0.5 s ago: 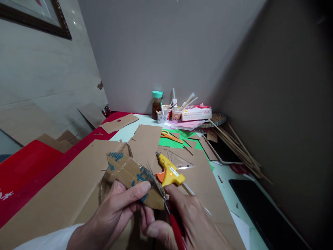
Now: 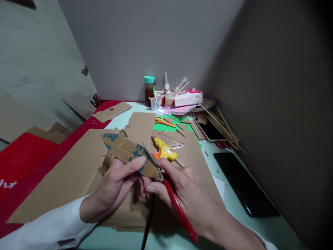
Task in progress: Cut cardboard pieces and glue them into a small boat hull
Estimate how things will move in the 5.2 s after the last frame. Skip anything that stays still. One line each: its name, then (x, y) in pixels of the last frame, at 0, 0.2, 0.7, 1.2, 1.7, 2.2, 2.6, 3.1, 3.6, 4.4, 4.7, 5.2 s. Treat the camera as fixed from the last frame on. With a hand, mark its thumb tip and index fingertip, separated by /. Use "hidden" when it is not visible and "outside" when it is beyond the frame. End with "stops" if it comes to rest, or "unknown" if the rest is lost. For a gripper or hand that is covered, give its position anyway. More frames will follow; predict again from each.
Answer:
red-handled scissors: (168, 186) (168, 195) outside (239, 249) (159, 169) (155, 179) (157, 179) (156, 178) (158, 179) stops
leaf-shaped cardboard piece with blue print: (130, 154) (135, 161) (141, 177) (143, 171) (129, 150) (126, 149) (130, 149) (129, 150) (129, 150) (129, 151) (129, 152) (133, 153)
left hand: (151, 160)/(148, 173) (156, 172)/(154, 184) (154, 181)/(150, 183) (151, 173)/(157, 155) (135, 144)/(134, 127) (133, 143)/(131, 128) (138, 147)/(135, 130) (137, 148)/(135, 138) (140, 148)/(139, 133) (137, 146)/(136, 133) (137, 146)/(135, 131) (142, 150)/(140, 143)
right hand: (145, 183)/(151, 174) (147, 190)/(151, 187) outside outside/(197, 196) (133, 179)/(141, 153) (128, 190)/(140, 166) (137, 182)/(139, 168) (135, 184)/(140, 166) (145, 176)/(159, 187) (138, 180)/(145, 180) (144, 177)/(158, 186) (144, 176)/(155, 185)

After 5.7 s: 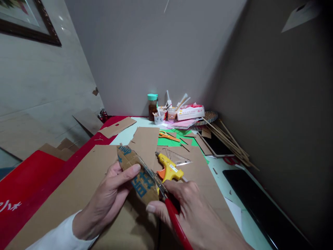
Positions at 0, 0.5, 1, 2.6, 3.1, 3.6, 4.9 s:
red-handled scissors: (168, 201) (168, 203) (169, 206) hidden (178, 193) (176, 187) (164, 199)
leaf-shaped cardboard piece with blue print: (137, 175) (140, 177) (141, 180) (139, 181) (136, 191) (148, 189) (128, 162)
left hand: (143, 164)/(144, 153) (145, 168)/(145, 165) (147, 171)/(150, 166) (144, 165)/(154, 150) (142, 168)/(141, 158) (154, 174)/(156, 159) (131, 159)/(133, 148)

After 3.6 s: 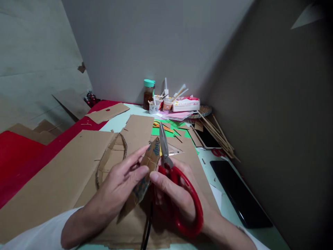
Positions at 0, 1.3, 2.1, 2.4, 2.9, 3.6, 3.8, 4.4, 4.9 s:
red-handled scissors: (172, 175) (158, 186) (158, 186) (160, 185) (159, 187) (159, 186) stops
leaf-shaped cardboard piece with blue print: (143, 176) (123, 149) (118, 140) (119, 140) (120, 141) (120, 141) (119, 141) (120, 141) (123, 142)
left hand: (149, 162)/(152, 148) (126, 145)/(128, 135) (118, 135)/(119, 120) (120, 136)/(122, 122) (119, 134)/(120, 119) (118, 135)/(119, 119) (118, 136)/(120, 119) (118, 136)/(120, 119) (123, 138)/(125, 123)
right hand: (147, 175)/(158, 183) (133, 201)/(143, 177) (139, 200)/(143, 171) (140, 194)/(146, 175) (142, 195)/(147, 177) (141, 195)/(147, 177) (142, 196)/(147, 174) (143, 195)/(148, 172) (148, 186)/(151, 188)

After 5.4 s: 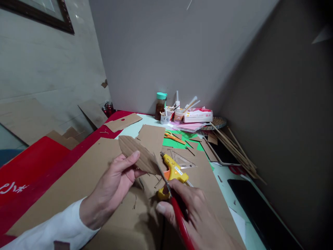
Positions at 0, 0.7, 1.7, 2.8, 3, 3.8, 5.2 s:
red-handled scissors: (173, 199) (177, 204) outside (185, 229) (185, 227) (183, 227) outside
leaf-shaped cardboard piece with blue print: (140, 155) (145, 163) (165, 211) (156, 182) (156, 182) (159, 190) (162, 220)
left hand: (143, 152)/(145, 144) (150, 159)/(148, 163) (170, 200)/(173, 186) (160, 178)/(159, 170) (159, 177)/(156, 174) (166, 191)/(166, 185) (171, 209)/(176, 187)
right hand: (159, 201)/(166, 202) (161, 200)/(172, 212) outside (162, 229)/(183, 242) (165, 224)/(185, 247) (163, 225)/(164, 222) (190, 244)/outside

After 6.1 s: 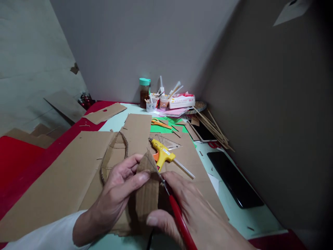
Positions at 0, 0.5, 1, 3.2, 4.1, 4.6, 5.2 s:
red-handled scissors: (171, 198) (171, 197) (170, 195) hidden (201, 175) (197, 166) (200, 170)
leaf-shaped cardboard piece with blue print: (147, 191) (146, 195) (149, 199) (110, 159) (111, 170) (121, 168) (121, 174)
cardboard boat hull: (114, 158) (114, 158) (114, 158) (114, 158) (110, 171) (114, 173) (113, 176)
left hand: (152, 171)/(155, 159) (153, 170)/(153, 161) (157, 175)/(155, 168) (121, 133)/(118, 134) (126, 147)/(126, 136) (120, 182)/(123, 152) (116, 183)/(132, 167)
right hand: (143, 221)/(150, 177) (152, 197)/(165, 207) (150, 194)/(155, 198) unknown

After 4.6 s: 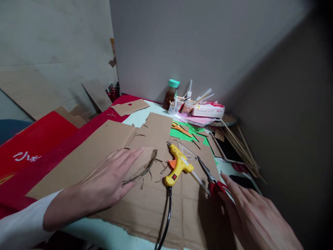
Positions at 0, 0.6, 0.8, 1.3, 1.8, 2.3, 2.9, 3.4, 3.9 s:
red-handled scissors: (216, 186) (220, 192) stops
leaf-shaped cardboard piece with blue print: (138, 164) (138, 171) (138, 169) (138, 169) (134, 168) (172, 173) (175, 178) (172, 187) (174, 183)
cardboard boat hull: (136, 170) (135, 174) (135, 172) (135, 173) (135, 177) (204, 189) (201, 187) (200, 194) (197, 191)
left hand: (134, 178)/(142, 149) (131, 178)/(148, 167) (131, 177)/(147, 170) (135, 162)/(144, 153) (133, 170)/(135, 160) (179, 166)/(171, 144) (180, 170)/(171, 151) (184, 169)/(180, 156) (184, 176)/(180, 158)
right hand: (225, 192)/(217, 179) (154, 179)/(146, 174) (152, 181)/(143, 174) (151, 197)/(143, 186) (160, 182)/(148, 164) (191, 151)/(183, 141) (189, 151)/(181, 149) (181, 155)/(174, 153) (181, 157)/(176, 145)

